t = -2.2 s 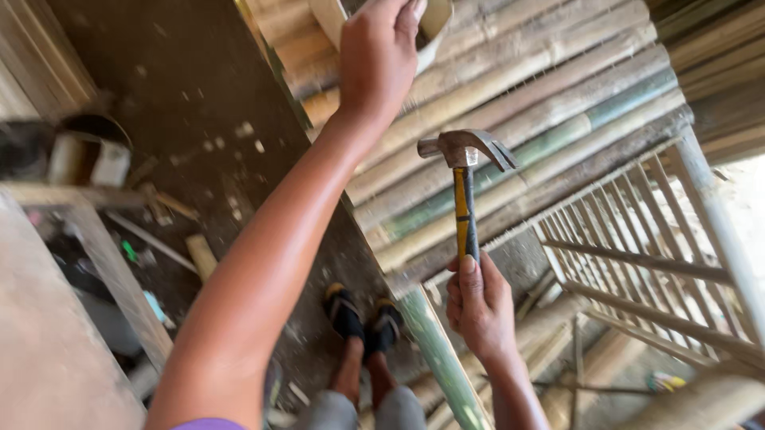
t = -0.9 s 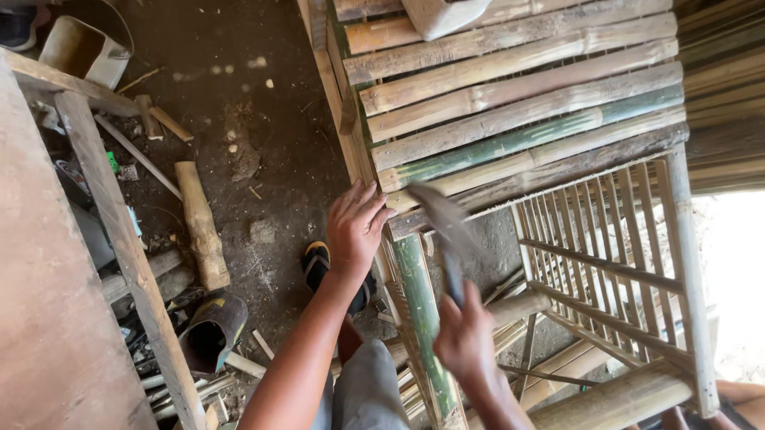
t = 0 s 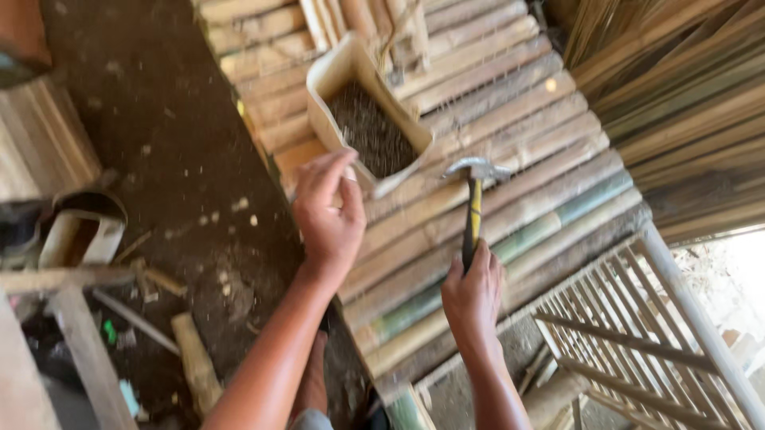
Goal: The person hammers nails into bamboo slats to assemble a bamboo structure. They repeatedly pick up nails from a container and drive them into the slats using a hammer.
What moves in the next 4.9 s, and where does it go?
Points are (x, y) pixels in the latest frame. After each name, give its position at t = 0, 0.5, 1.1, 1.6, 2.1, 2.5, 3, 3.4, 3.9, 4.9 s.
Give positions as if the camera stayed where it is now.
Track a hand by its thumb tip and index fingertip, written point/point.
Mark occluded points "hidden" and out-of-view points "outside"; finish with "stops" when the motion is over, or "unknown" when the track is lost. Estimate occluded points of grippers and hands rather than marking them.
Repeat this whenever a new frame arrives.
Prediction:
claw hammer with yellow and black handle: (473, 219) (471, 215) (467, 209) (467, 209) (474, 210) (479, 211) (549, 205) (619, 393) outside (426, 321)
white plastic nail container with rope handle: (368, 117) (368, 117) (368, 117) (368, 117) (368, 117) (368, 117) (368, 117) (368, 117) (368, 117) (341, 100)
bundle of split bamboo slats: (368, 30) outside outside (505, 79) (450, 164) (442, 163) (472, 176) (459, 147) stops
left hand: (347, 172)/(351, 153) outside/(290, 3) outside (529, 71)/(506, 79) (432, 213)/(417, 204) (448, 220)/(404, 196) (463, 252)/(422, 217) (494, 336)/(475, 281) outside (394, 176)/(385, 149)
right hand: (459, 256)/(485, 236) (443, 42)/(452, 57) outside/(382, 26) (535, 119)/(534, 121) (464, 237)/(464, 227) (438, 240)/(440, 235) (522, 260)/(557, 229) outside/(545, 414) outside (374, 367)/(379, 366)

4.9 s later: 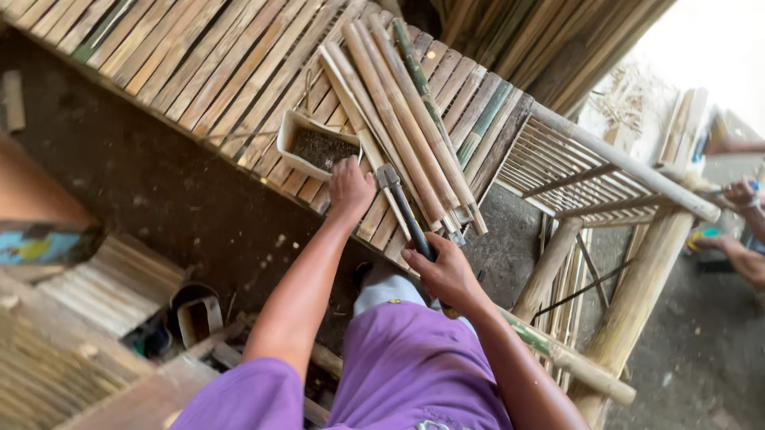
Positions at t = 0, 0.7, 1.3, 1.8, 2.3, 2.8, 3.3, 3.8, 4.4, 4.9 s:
claw hammer with yellow and black handle: (410, 223) (433, 230) (448, 240) (430, 199) (437, 189) (515, 197) (612, 150) (573, 102) (548, 99) (546, 96)
white plastic nail container with rope handle: (319, 147) (364, 208) stops
reddish-brown bamboo slat: hidden hidden hidden hidden (400, 113) (423, 133) (477, 247) (487, 209) (474, 210) (469, 217)
left hand: (371, 171)/(357, 159) (394, 236)/(394, 241) (385, 213)/(372, 216) (407, 217)/(400, 230) (405, 254)/(404, 248) (460, 264)/(455, 258) (448, 250)/(448, 253) (466, 289)/(473, 284) (488, 266)/(487, 261) (526, 106)/(525, 98)
right hand: (404, 252)/(408, 254) (429, 259)/(434, 260) (438, 268)/(444, 273) (420, 222)/(429, 217) (438, 206)/(445, 191) (494, 218)/(490, 210) (588, 171)/(588, 170) (548, 109)/(554, 103) (533, 111)/(539, 108) (534, 111)/(538, 107)

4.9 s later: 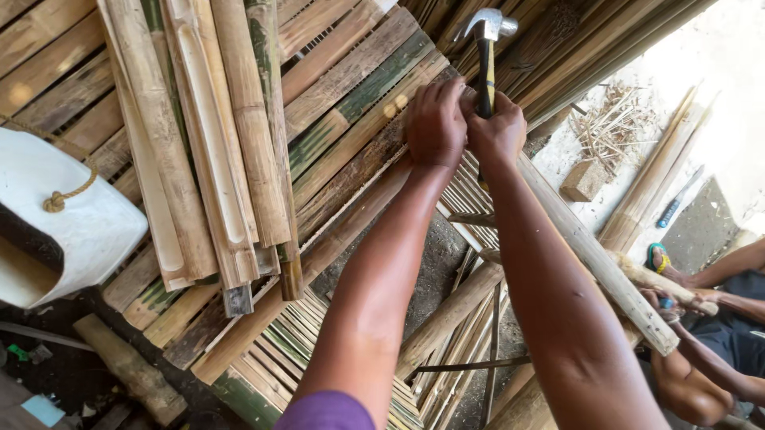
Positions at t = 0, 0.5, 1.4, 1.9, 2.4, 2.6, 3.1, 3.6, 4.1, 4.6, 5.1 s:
claw hammer with yellow and black handle: (486, 84) (508, 170) (491, 157) (488, 150) (216, 276) (220, 316) (261, 385) (285, 401) (297, 403) (290, 420) (306, 423)
reddish-brown bamboo slat: (335, 241) (329, 250) (330, 246) (341, 235) (341, 235) (341, 235) (341, 235) (341, 235) (341, 235) (344, 230) (347, 228)
left hand: (456, 92)/(458, 79) (463, 114)/(461, 104) (465, 123)/(453, 77) (178, 202)/(174, 183) (107, 202)/(121, 203) (91, 203)/(106, 208) (125, 204)/(122, 194) (89, 186)/(97, 185) (202, 379)/(209, 368) (227, 342)/(231, 343) (249, 354)/(187, 322)
right hand: (469, 106)/(477, 102) (500, 199)/(489, 207) (488, 190)/(486, 192) (480, 184)/(479, 201) (222, 337)/(231, 342) (220, 375)/(233, 380) outside outside outside outside outside

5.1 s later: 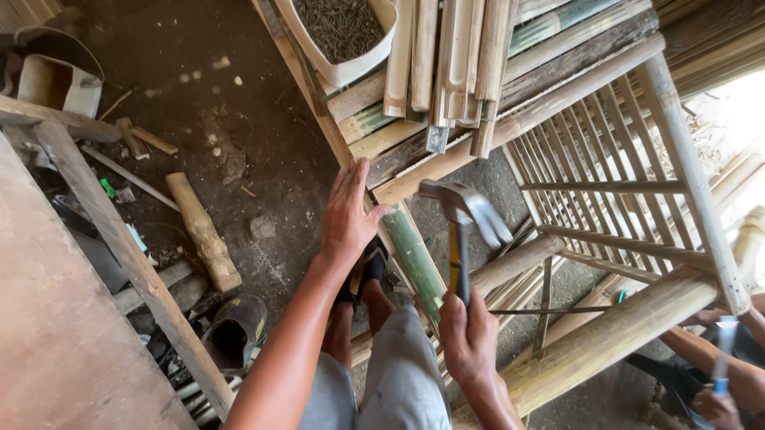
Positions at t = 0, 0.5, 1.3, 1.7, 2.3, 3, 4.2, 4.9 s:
claw hammer with yellow and black handle: (459, 263) (427, 265) (463, 212) (512, 118) (511, 191) (688, 116) (670, 76) (736, 97)
pale tan bamboo slat: hidden hidden hidden hidden hidden (526, 158) (506, 154) (510, 148)
left hand: (392, 212)/(364, 160) (369, 191)/(356, 151) (343, 37)/(336, 31) (419, 30)/(413, 30) outside (464, 184)/(468, 179) (581, 129)/(579, 126) (638, 73)/(640, 67)
right hand: (453, 301)/(446, 309) (428, 286)/(430, 275) (455, 248)/(443, 259) (482, 147)/(479, 168) (485, 214)/(480, 226) (655, 108)/(671, 96) (645, 71)/(643, 76) (707, 125)/(687, 132)

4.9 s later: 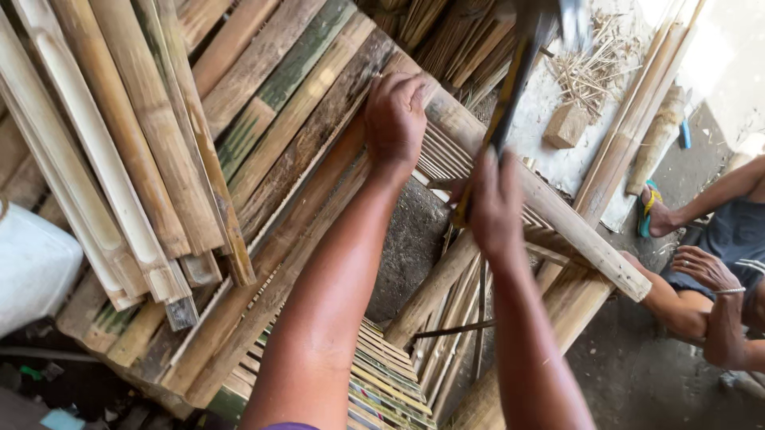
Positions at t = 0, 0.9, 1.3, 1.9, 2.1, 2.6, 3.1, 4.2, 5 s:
claw hammer with yellow and black handle: (504, 105) (477, 131) (473, 150) (268, 309) (276, 337) (310, 375) (306, 412) outside (227, 301)
pale tan bamboo slat: (308, 245) (311, 243) (312, 242) (312, 242) (312, 242) (312, 242) (337, 218) (321, 237) (315, 242)
left hand: (420, 88)/(420, 79) (398, 98)/(411, 69) (390, 92)/(394, 72) (21, 231)/(45, 239) outside/(20, 228) (149, 368)/(147, 362) (232, 357)/(234, 356) (235, 381)/(207, 372) (56, 230)/(70, 233)
right hand: (485, 152)/(477, 158) (463, 182)/(462, 190) (461, 205)/(458, 210) (282, 358)/(289, 363) (289, 380)/(293, 383) (328, 406)/(340, 406) outside outside/(294, 422) (206, 351)/(222, 346)

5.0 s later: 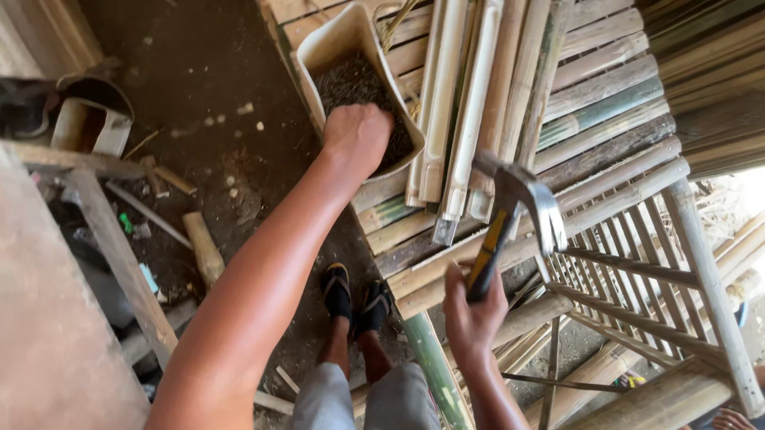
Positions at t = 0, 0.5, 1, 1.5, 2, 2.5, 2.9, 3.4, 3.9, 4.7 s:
claw hammer with yellow and black handle: (494, 242) (444, 158) (541, 234) (597, 311) (725, 181) (699, 181) (697, 180) (692, 180) (705, 236) outside
green bamboo slat: hidden hidden (477, 117) (529, 169) (552, 246) (523, 252) (515, 249) (515, 253) stops
left hand: (374, 128)/(375, 135) (388, 151)/(379, 145) (445, 113)/(447, 105) (536, 233)/(531, 224) (486, 288)/(493, 291) (454, 299)/(464, 298) (478, 296)/(494, 294) (660, 176)/(668, 166) (664, 186)/(663, 181) (655, 190)/(659, 172)
right hand: (454, 271)/(457, 275) (419, 190)/(434, 197) (489, 254)/(481, 254) (549, 317)/(536, 311) (686, 182)/(695, 178) (663, 182)/(669, 181) (663, 182)/(664, 183) (663, 183)/(665, 185) (708, 262)/(679, 266) outside/(739, 295)

